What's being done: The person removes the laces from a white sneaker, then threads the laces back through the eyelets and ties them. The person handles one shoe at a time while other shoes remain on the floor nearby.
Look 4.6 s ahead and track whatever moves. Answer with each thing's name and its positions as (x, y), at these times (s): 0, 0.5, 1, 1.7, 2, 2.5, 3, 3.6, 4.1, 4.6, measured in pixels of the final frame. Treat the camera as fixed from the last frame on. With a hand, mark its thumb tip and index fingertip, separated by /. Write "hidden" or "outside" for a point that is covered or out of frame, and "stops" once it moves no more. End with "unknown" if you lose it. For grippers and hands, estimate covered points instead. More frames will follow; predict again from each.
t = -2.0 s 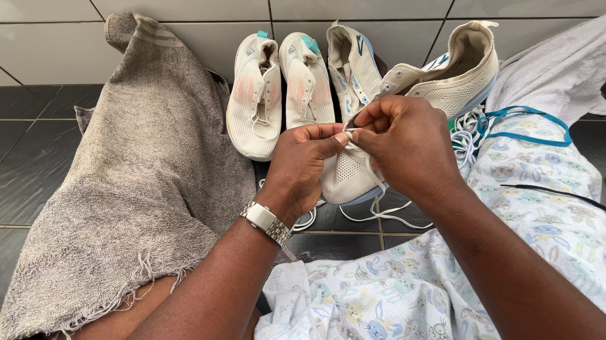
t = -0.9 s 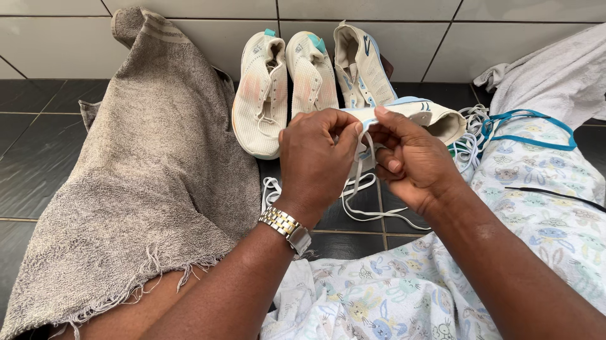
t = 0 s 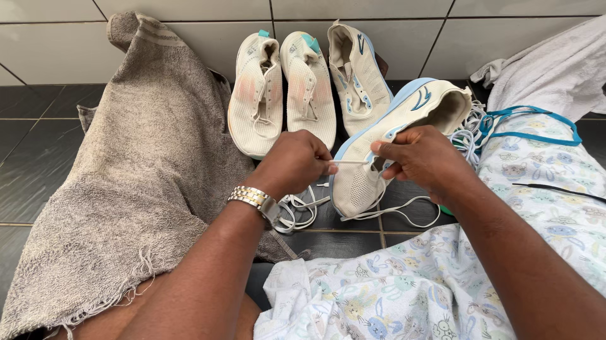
white sneaker with light blue sole: (393, 142) (368, 164) (381, 169) (371, 148) (366, 151) (370, 149) (386, 134) (371, 115) (373, 139) (368, 158)
white shoelace: (365, 170) (339, 152) (328, 155) (370, 177) (368, 174) (346, 168) (352, 146) (356, 155) (336, 156) (385, 160)
left hand: (336, 171)/(328, 171) (303, 134)/(313, 141) (247, 133)/(252, 131) (343, 167)/(332, 160) (338, 168)/(336, 167) (326, 154)/(332, 154) (301, 134)/(313, 136) (347, 159)/(336, 151) (324, 144)/(326, 148) (346, 114)/(352, 123)
right hand: (377, 146)/(379, 161) (366, 177)/(372, 145) (405, 180)/(404, 159) (399, 154)/(391, 142) (384, 145)/(385, 135) (368, 166)/(371, 158) (392, 155)/(387, 145) (380, 144)/(378, 122) (372, 169)/(388, 151) (418, 104)/(401, 109)

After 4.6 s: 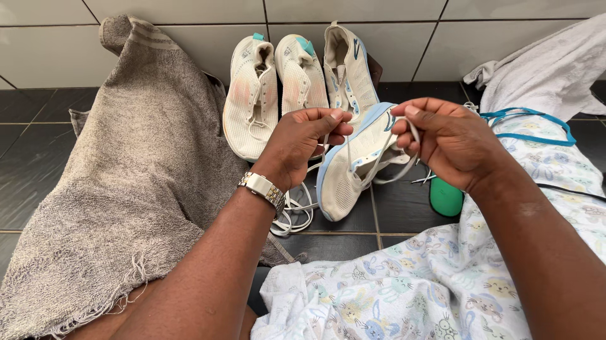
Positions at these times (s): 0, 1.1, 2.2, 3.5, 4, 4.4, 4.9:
white sneaker with light blue sole: (362, 159) (376, 182) stops
white shoelace: (379, 161) (381, 122) (386, 130) (378, 155) (368, 132) (368, 119) (360, 121)
left hand: (340, 115)/(346, 123) (368, 112)/(367, 128) (350, 115)/(366, 130) (365, 127)/(367, 144) (358, 118)/(364, 140) (349, 100)/(351, 123) (314, 59)/(329, 82)
right hand: (411, 105)/(395, 110) (404, 97)/(391, 128) (417, 132)/(409, 147) (384, 118)/(380, 127) (373, 127)/(351, 127) (383, 118)/(368, 131) (428, 165)/(427, 164)

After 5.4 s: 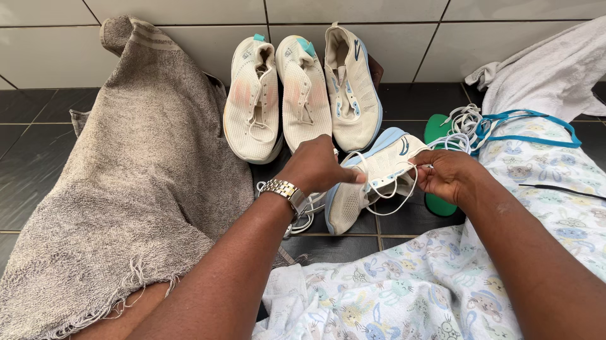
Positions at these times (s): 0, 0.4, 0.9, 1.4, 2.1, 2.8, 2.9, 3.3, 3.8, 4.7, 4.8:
white sneaker with light blue sole: (376, 178) (410, 174) (393, 177) (393, 177) (393, 177) (393, 177) (393, 177) (393, 177) (393, 177) (387, 164) (388, 163)
white shoelace: (369, 179) (366, 181) (338, 134) (347, 118) (347, 99) (369, 168) (360, 173) (353, 190) (362, 182) (351, 164) (348, 165)
left hand: (362, 182)/(329, 164) (327, 181)/(309, 190) (332, 70)/(353, 92) (314, 78)/(346, 86) (249, 74)/(276, 63) (394, 162)/(380, 145) (397, 148)/(383, 158) (372, 158)/(387, 166) (357, 156)/(368, 164) (351, 144)/(358, 148) (345, 140)/(351, 144)
right hand: (413, 159)/(413, 159) (438, 132)/(448, 125) (368, 131)/(357, 110) (378, 117)/(362, 134) (412, 112)/(407, 132) (385, 145)/(375, 156) (382, 147)/(373, 156) (359, 179)/(356, 177) (433, 165)/(446, 178) (402, 173)/(398, 176) (403, 173)/(402, 175)

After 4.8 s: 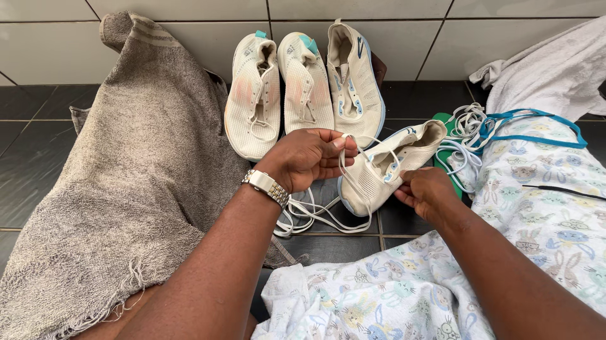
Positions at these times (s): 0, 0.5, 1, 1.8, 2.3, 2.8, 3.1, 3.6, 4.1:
white sneaker with light blue sole: (390, 165) (388, 172) (381, 147) (413, 115) (439, 113) (439, 117) (445, 119) (459, 112) (412, 106)
white shoelace: (348, 165) (347, 148) (356, 149) (373, 148) (356, 132) (364, 137) (353, 138) (349, 173) (348, 182)
left hand: (346, 141)/(351, 144) (341, 124)/(351, 124) (353, 125)/(366, 126) (364, 118)/(385, 119) (348, 104)/(369, 105) (367, 115)/(382, 124) (352, 121)/(363, 129) (334, 176)/(329, 188) (375, 142)/(355, 124)
right hand: (403, 173)/(402, 175) (405, 175)/(408, 178) (410, 150)/(399, 138) (431, 131)/(395, 121) (466, 130)/(431, 117) (457, 135)/(427, 122) (458, 137)/(428, 124) (466, 139)/(435, 119) (420, 141)/(401, 117)

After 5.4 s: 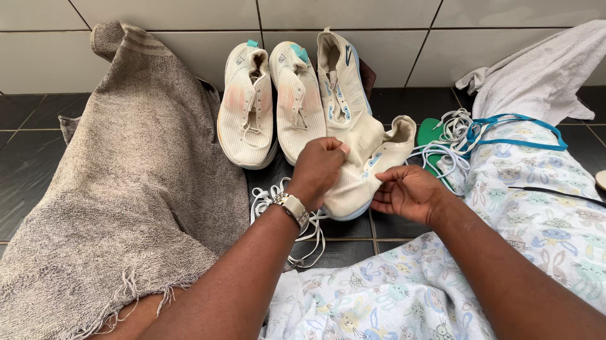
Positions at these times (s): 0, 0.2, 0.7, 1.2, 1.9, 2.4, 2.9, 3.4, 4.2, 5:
white sneaker with light blue sole: (366, 168) (371, 174) (362, 189) (363, 190) (370, 187) (372, 187) (367, 187) (371, 186) (382, 158) (393, 163)
white shoelace: (317, 231) (317, 231) (317, 231) (317, 231) (317, 231) (317, 231) (317, 231) (317, 231) (358, 183) (354, 184)
left hand: (350, 147)/(352, 157) (356, 160)/(358, 164) (352, 168)/(352, 168) (350, 182)/(346, 173) (350, 170)/(341, 174) (349, 171)/(344, 169) (351, 169)/(346, 167) (348, 170)/(343, 169) (357, 184)/(348, 179) (369, 159)/(372, 167)
right hand: (380, 171)/(370, 172) (393, 170)/(407, 166) (358, 192)/(375, 166) (369, 183)/(371, 173) (362, 180)/(369, 176) (393, 181)/(401, 167) (377, 189)/(402, 144) (404, 167)/(450, 147) (382, 198)/(391, 179) (389, 164)/(389, 155)

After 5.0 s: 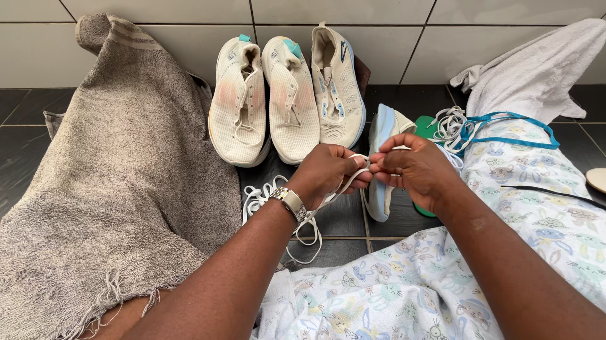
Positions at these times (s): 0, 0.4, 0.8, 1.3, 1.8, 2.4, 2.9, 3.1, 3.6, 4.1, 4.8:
white sneaker with light blue sole: (388, 161) (390, 161) (393, 158) (384, 162) (340, 147) (344, 151) stops
white shoelace: (346, 182) (354, 180) (376, 177) (359, 188) (330, 171) (340, 167) (375, 146) (377, 143) (357, 158) (377, 141) (352, 176)
left hand: (364, 157)/(368, 165) (363, 164)/(362, 174) (386, 199)/(370, 178) (358, 212)/(355, 195) (332, 173)/(324, 187) (309, 151)/(313, 166) (348, 165)/(343, 135) (376, 170)/(374, 166) (343, 102)/(350, 133) (337, 114)/(332, 135) (326, 129)/(335, 132)
right hand: (384, 162)/(385, 152) (394, 165)/(401, 178) (398, 150)/(399, 155) (396, 149)/(395, 161) (371, 171)/(373, 148) (374, 155)/(372, 161) (405, 125)/(392, 126) (402, 126)/(392, 127) (376, 160)/(388, 134) (406, 146)/(397, 164) (375, 204)/(381, 214)

